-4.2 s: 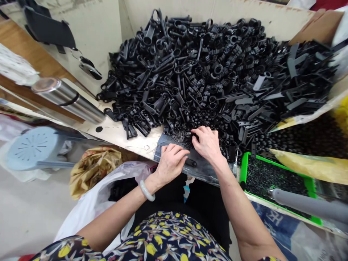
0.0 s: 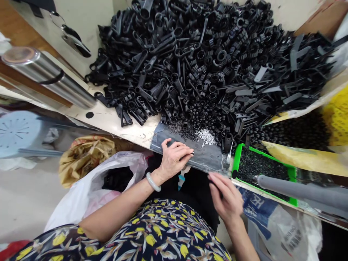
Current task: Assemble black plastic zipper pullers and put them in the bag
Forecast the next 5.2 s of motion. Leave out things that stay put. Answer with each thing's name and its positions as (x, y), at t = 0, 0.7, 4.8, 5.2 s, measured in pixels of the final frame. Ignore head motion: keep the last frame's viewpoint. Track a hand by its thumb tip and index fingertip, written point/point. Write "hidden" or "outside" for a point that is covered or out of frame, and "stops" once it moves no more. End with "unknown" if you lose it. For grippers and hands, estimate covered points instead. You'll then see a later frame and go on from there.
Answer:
black plastic puller with ring end: hidden hidden (123, 117) (175, 154)
grey electric screwdriver: (301, 192) (264, 163) (283, 197) (283, 197)
left hand: (192, 154)/(193, 153) (192, 153)/(194, 151) (124, 120)/(121, 119) (166, 161)/(167, 165)
right hand: (213, 185)/(211, 178) (218, 150)/(229, 145) (205, 186)/(201, 194) (183, 155)/(185, 144)

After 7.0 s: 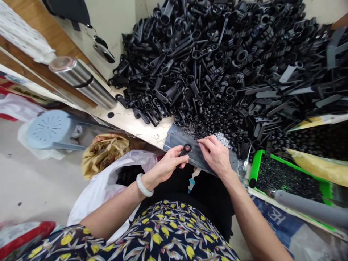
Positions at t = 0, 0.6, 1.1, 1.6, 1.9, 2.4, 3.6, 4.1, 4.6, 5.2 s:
black plastic puller with ring end: (185, 152) (186, 151) (171, 141) (185, 151) (182, 151) (177, 145) (184, 160) (189, 162) (194, 164) (193, 162)
left hand: (193, 157)/(191, 152) (193, 157)/(189, 154) (174, 141)/(173, 144) (198, 155)/(192, 159) (196, 155)/(192, 157) (190, 146)/(188, 148) (198, 157)/(191, 162) (203, 159)/(197, 164) (202, 177)/(202, 165) (201, 173)/(201, 165)
right hand: (201, 144)/(198, 143) (195, 151)/(191, 148) (200, 143)/(198, 143) (199, 157)/(196, 157) (203, 152)/(200, 151) (201, 144)/(200, 144) (199, 161)/(197, 157) (203, 160)/(202, 156) (201, 167)/(198, 163) (200, 167)/(196, 163)

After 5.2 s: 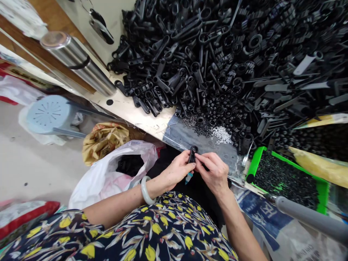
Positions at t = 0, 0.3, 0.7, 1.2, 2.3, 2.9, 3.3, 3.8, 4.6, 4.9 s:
black plastic puller with ring end: (192, 155) (193, 156) (193, 155) (193, 156) (194, 155) (194, 153) (191, 156) (191, 157) (200, 143) (201, 144)
left hand: (199, 166)/(200, 158) (196, 166)/(199, 157) (195, 166)/(199, 157) (194, 167)/(198, 156) (193, 166)/(197, 154) (194, 167)/(197, 156) (194, 166)/(196, 156) (195, 168)/(196, 156) (207, 150)/(207, 140) (206, 146)/(207, 142)
right hand: (199, 160)/(195, 156) (199, 160)/(196, 157) (199, 161)/(196, 156) (200, 162)/(196, 156) (198, 159)/(197, 155) (199, 157)/(200, 158) (197, 161)/(196, 157) (202, 167)/(195, 157) (218, 150)/(219, 150) (203, 155)/(202, 149)

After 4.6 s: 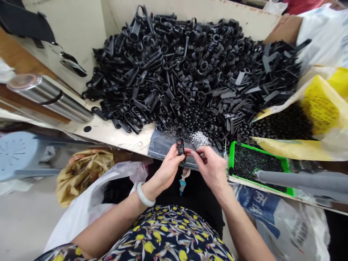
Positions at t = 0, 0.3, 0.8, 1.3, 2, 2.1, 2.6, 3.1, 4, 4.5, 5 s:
black plastic puller with ring end: (181, 149) (181, 150) (182, 154) (180, 157) (185, 166) (185, 165) (184, 161) (183, 164) (182, 157) (183, 158) (167, 146)
left hand: (187, 154)/(186, 146) (185, 151)/(186, 147) (187, 155)/(189, 152) (183, 156)/(188, 155) (187, 168)/(192, 159) (187, 168)/(191, 158) (182, 167)/(186, 160) (182, 174)/(188, 163) (182, 164)/(186, 156) (180, 165)/(186, 159) (170, 147)/(173, 145)
right hand: (197, 152)/(198, 152) (185, 160)/(183, 154) (186, 167)/(184, 158) (190, 166)/(191, 163) (185, 162)/(182, 158) (186, 162)/(182, 157) (181, 165)/(178, 157) (182, 170)/(178, 161) (182, 162)/(181, 154) (179, 162)/(175, 154) (192, 152)/(187, 143)

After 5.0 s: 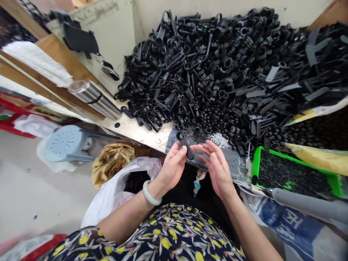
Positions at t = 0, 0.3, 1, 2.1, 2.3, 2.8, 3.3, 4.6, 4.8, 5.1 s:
black plastic puller with ring end: (185, 145) (186, 153) (203, 152) (199, 149) (199, 149) (201, 154) (200, 157) stops
left hand: (188, 146)/(190, 144) (186, 155)/(188, 149) (221, 126)/(219, 128) (210, 154)/(206, 153) (212, 161)/(210, 161) (201, 154)/(205, 154) (204, 156)/(208, 154) (208, 156)/(210, 156) stops
right hand: (210, 152)/(204, 144) (197, 158)/(191, 158) (207, 157)/(206, 153) (214, 162)/(214, 151) (214, 165)/(211, 158) (210, 157)/(208, 154) (209, 156)/(207, 157) (215, 159)/(207, 153) (226, 179)/(219, 171) (301, 205)/(324, 193)

